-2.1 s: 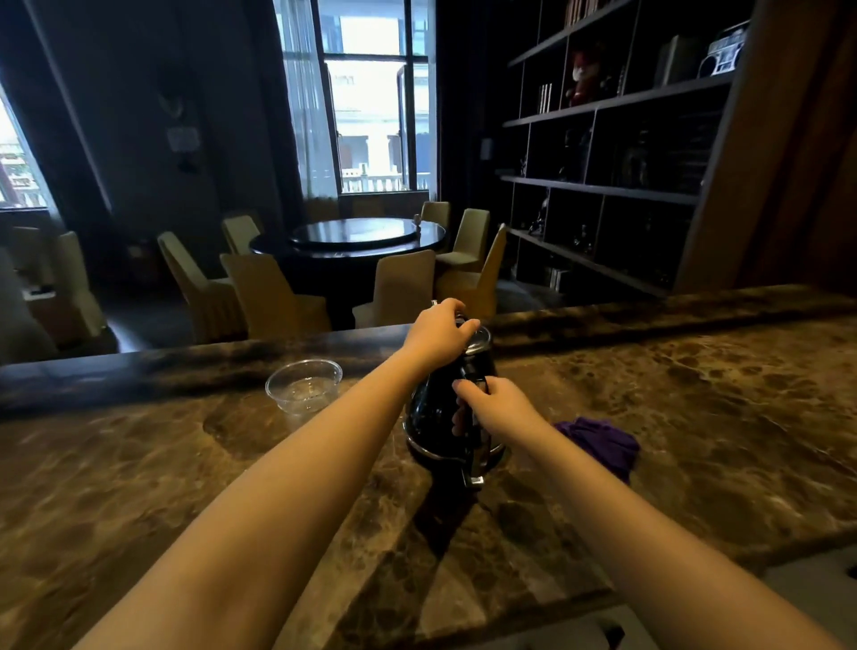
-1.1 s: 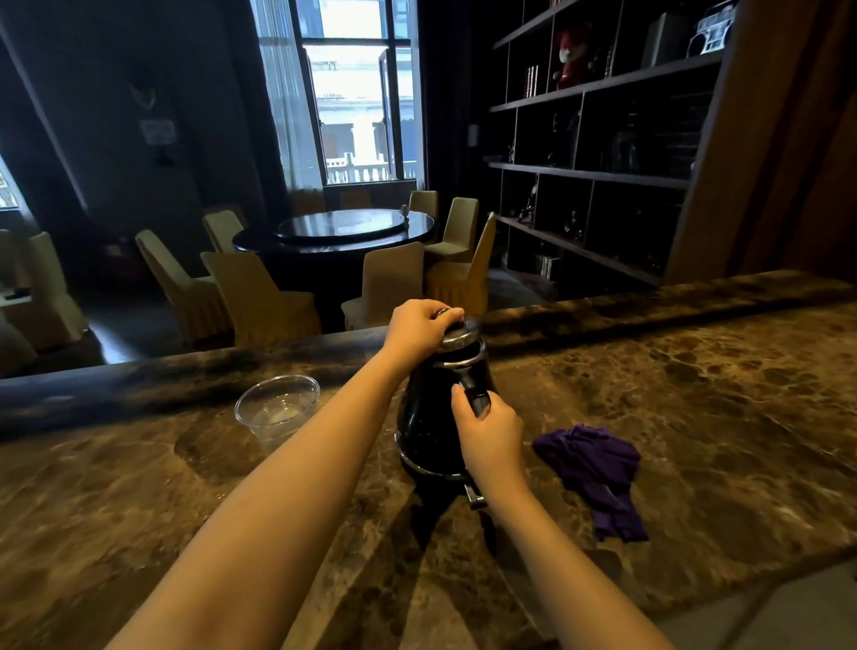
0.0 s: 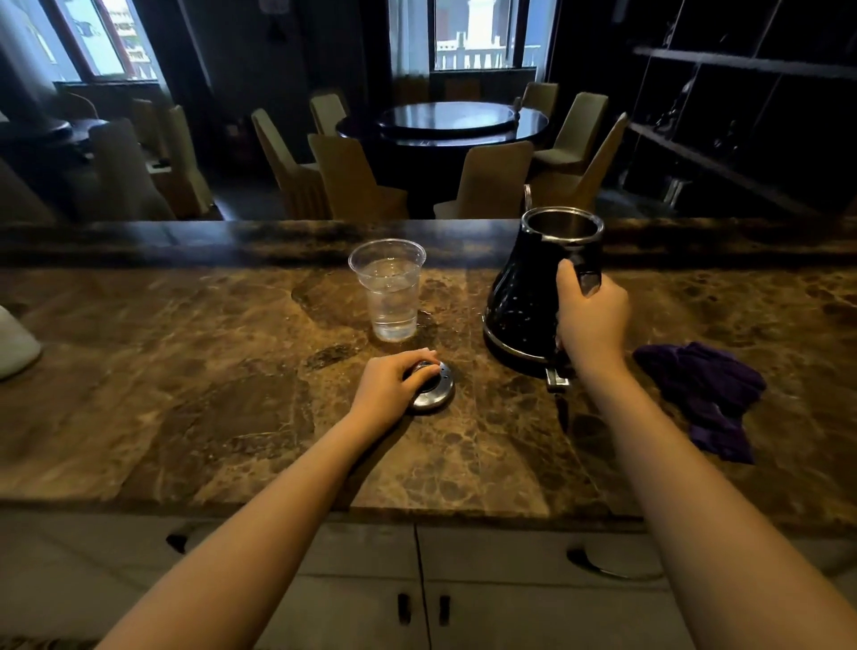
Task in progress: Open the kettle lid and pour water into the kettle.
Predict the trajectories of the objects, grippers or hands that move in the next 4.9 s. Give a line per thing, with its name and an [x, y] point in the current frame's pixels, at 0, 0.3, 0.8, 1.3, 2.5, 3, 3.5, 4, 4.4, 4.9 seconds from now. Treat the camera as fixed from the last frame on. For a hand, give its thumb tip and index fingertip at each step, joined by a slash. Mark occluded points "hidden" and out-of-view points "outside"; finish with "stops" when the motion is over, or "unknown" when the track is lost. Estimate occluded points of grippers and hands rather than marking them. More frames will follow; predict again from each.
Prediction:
clear plastic cup: [390, 288] [390, 288] [389, 287] [407, 270] [498, 180] [503, 161] [511, 145] [511, 133] [509, 130] [514, 122]
left hand: [434, 366]/[437, 354] [434, 356]/[436, 347] [415, 298]/[364, 259] [433, 271]/[391, 238] [521, 202]/[506, 137] [528, 194]/[512, 114] [533, 183]/[524, 91] [534, 177]/[531, 77] [524, 175]/[532, 71] [524, 166]/[544, 61]

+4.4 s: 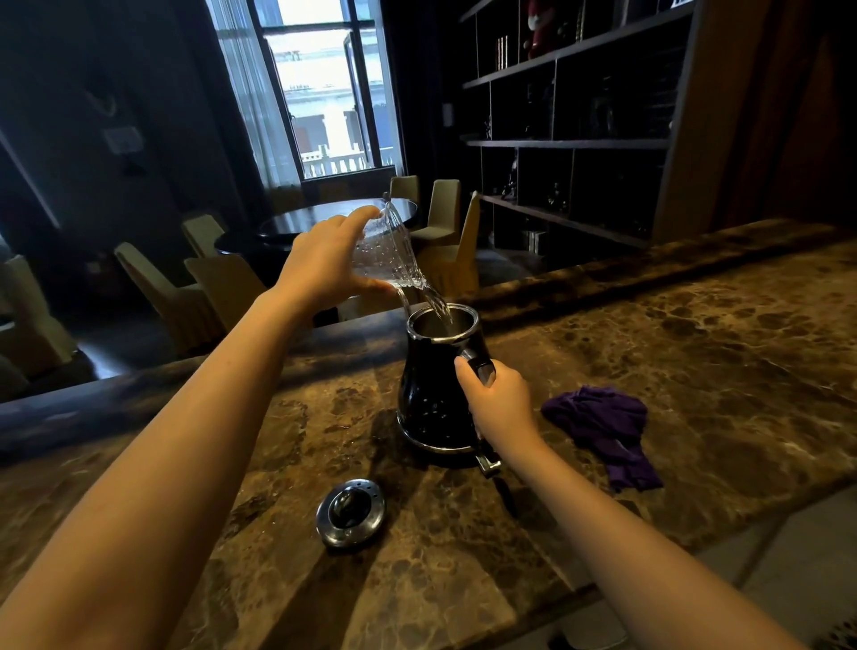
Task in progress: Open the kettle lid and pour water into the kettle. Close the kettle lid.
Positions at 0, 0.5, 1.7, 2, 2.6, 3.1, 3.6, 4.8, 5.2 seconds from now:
round metal kettle lid: [349, 513] [349, 513] [349, 513] [349, 513] [349, 513] [349, 513] [364, 510] [450, 330] [448, 327]
clear plastic cup: [374, 256] [376, 249] [403, 289] [383, 301] [254, 444] [237, 453] stops
left hand: [397, 291]/[379, 207] [395, 283]/[387, 199] [411, 327]/[424, 248] [406, 338]/[387, 264] [277, 434]/[220, 412] [262, 463]/[188, 446] [357, 485]/[358, 471] [453, 309]/[446, 303] [454, 309]/[450, 303]
right hand: [458, 357]/[466, 388] [459, 357]/[465, 386] [460, 359]/[469, 391] [462, 362]/[470, 394] [464, 365]/[473, 399] [459, 366]/[469, 401] [458, 366]/[471, 401] [454, 368]/[464, 397] [446, 377]/[452, 393]

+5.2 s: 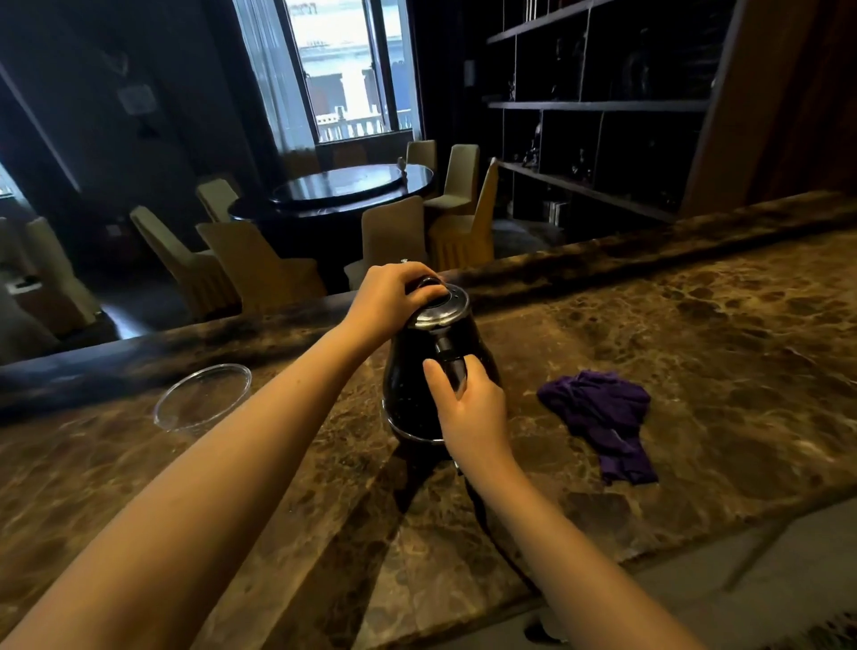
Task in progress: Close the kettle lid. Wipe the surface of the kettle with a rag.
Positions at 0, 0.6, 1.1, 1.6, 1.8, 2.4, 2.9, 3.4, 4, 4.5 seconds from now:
black gooseneck kettle: [437, 373] [442, 380] [442, 387] [425, 381] [424, 383] [408, 387] [414, 389] [418, 389] [412, 390] [421, 388]
round metal kettle lid: [438, 304] [410, 308] stops
purple rag: [603, 415] [626, 422] [588, 411] [581, 376] [583, 411] [456, 417] [467, 459] [438, 396] [418, 397] [433, 462]
left hand: [443, 285]/[441, 278] [385, 329]/[379, 316] [403, 362]/[404, 384] [363, 356]/[362, 389] [357, 353]/[359, 389] [352, 343]/[353, 394] [353, 346]/[349, 393] [355, 346]/[357, 402] [359, 346]/[353, 393] [359, 341]/[354, 392]
right hand: [427, 359]/[434, 376] [542, 386]/[546, 369] [595, 403]/[603, 387] [622, 334]/[607, 326] [590, 350]/[580, 352] [439, 344]/[445, 293] [475, 411]/[484, 371] [387, 448]/[384, 385] [422, 348]/[456, 300] [450, 456]/[478, 422]

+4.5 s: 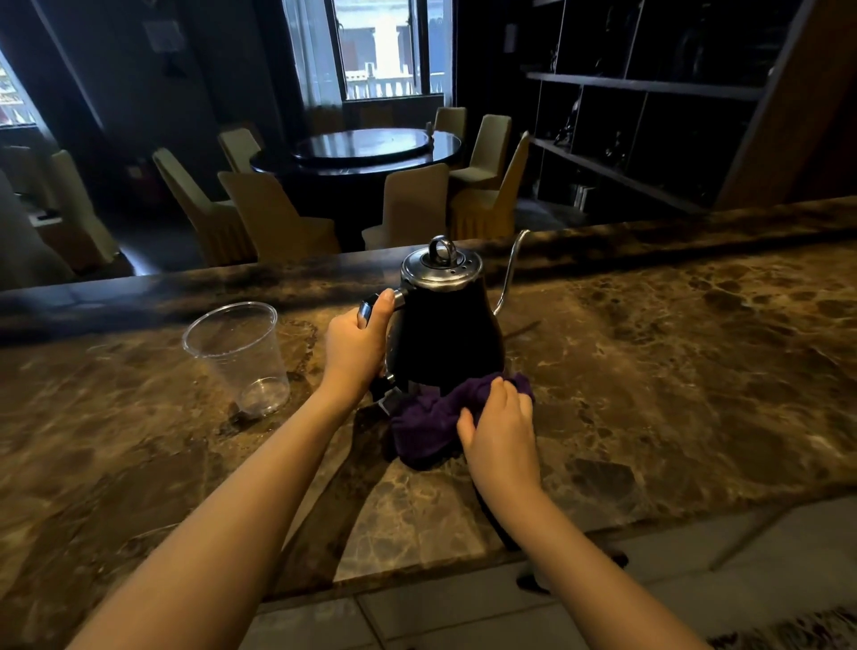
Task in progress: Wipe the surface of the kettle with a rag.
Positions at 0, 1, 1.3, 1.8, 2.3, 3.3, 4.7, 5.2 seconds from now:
black gooseneck kettle: [445, 342] [442, 326] [446, 333] [455, 355] [452, 356] [442, 351] [425, 351] [448, 343]
round metal kettle lid: [442, 264] [446, 253] [450, 260] [453, 278] [449, 279] [435, 274] [433, 279] [433, 284]
purple rag: [445, 418] [615, 415] [584, 426] [554, 421] [495, 450] [542, 472] [465, 321] [460, 398]
left hand: [388, 290]/[378, 339] [471, 242]/[443, 240] [452, 245]/[450, 236] [447, 268]/[472, 255] [446, 268]/[467, 255] [433, 266]/[460, 260] [440, 273]/[450, 261] [445, 282]/[455, 270]
right hand: [463, 412]/[493, 384] [651, 378]/[650, 359] [598, 392]/[602, 368] [546, 404]/[558, 379] [468, 469]/[491, 422] [565, 457]/[566, 423] [465, 323]/[488, 289] [440, 393]/[482, 362]

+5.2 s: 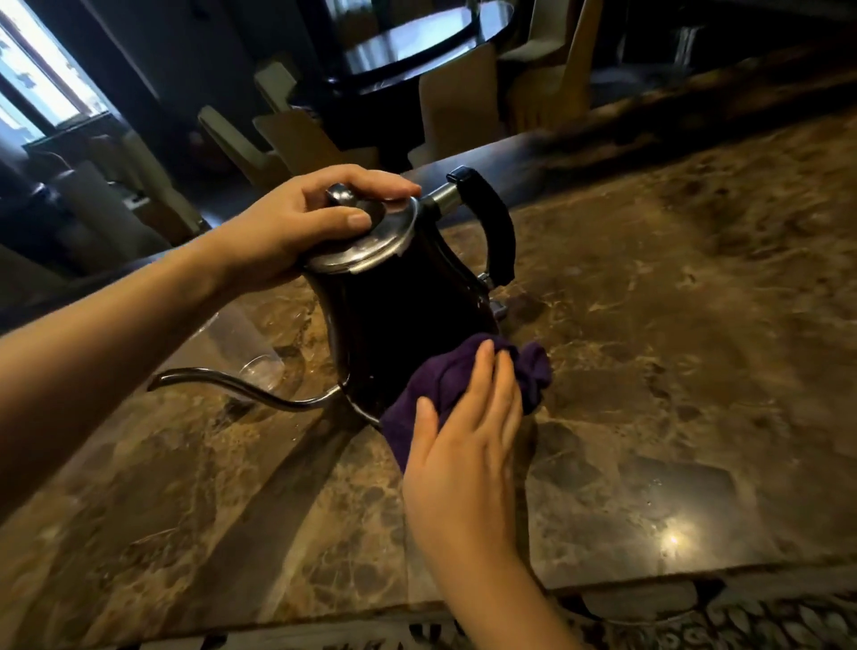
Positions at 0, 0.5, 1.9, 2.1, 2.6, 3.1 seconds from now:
black gooseneck kettle: [408, 319] [409, 319] [424, 309] [420, 308] [439, 298] [434, 290]
round metal kettle lid: [362, 232] [361, 239] [378, 224] [374, 222] [405, 200] [406, 188]
purple rag: [449, 386] [452, 372] [508, 451] [575, 407] [598, 380] [660, 336]
left hand: [388, 223]/[414, 198] [368, 217]/[413, 220] [395, 191]/[421, 204] [394, 190]/[424, 203] [424, 170]/[455, 181] [441, 135]/[467, 122]
right hand: [418, 383]/[482, 330] [425, 377]/[471, 318] [540, 359]/[535, 355] [635, 287]/[630, 292] [558, 344]/[603, 267] [660, 317]/[651, 266]

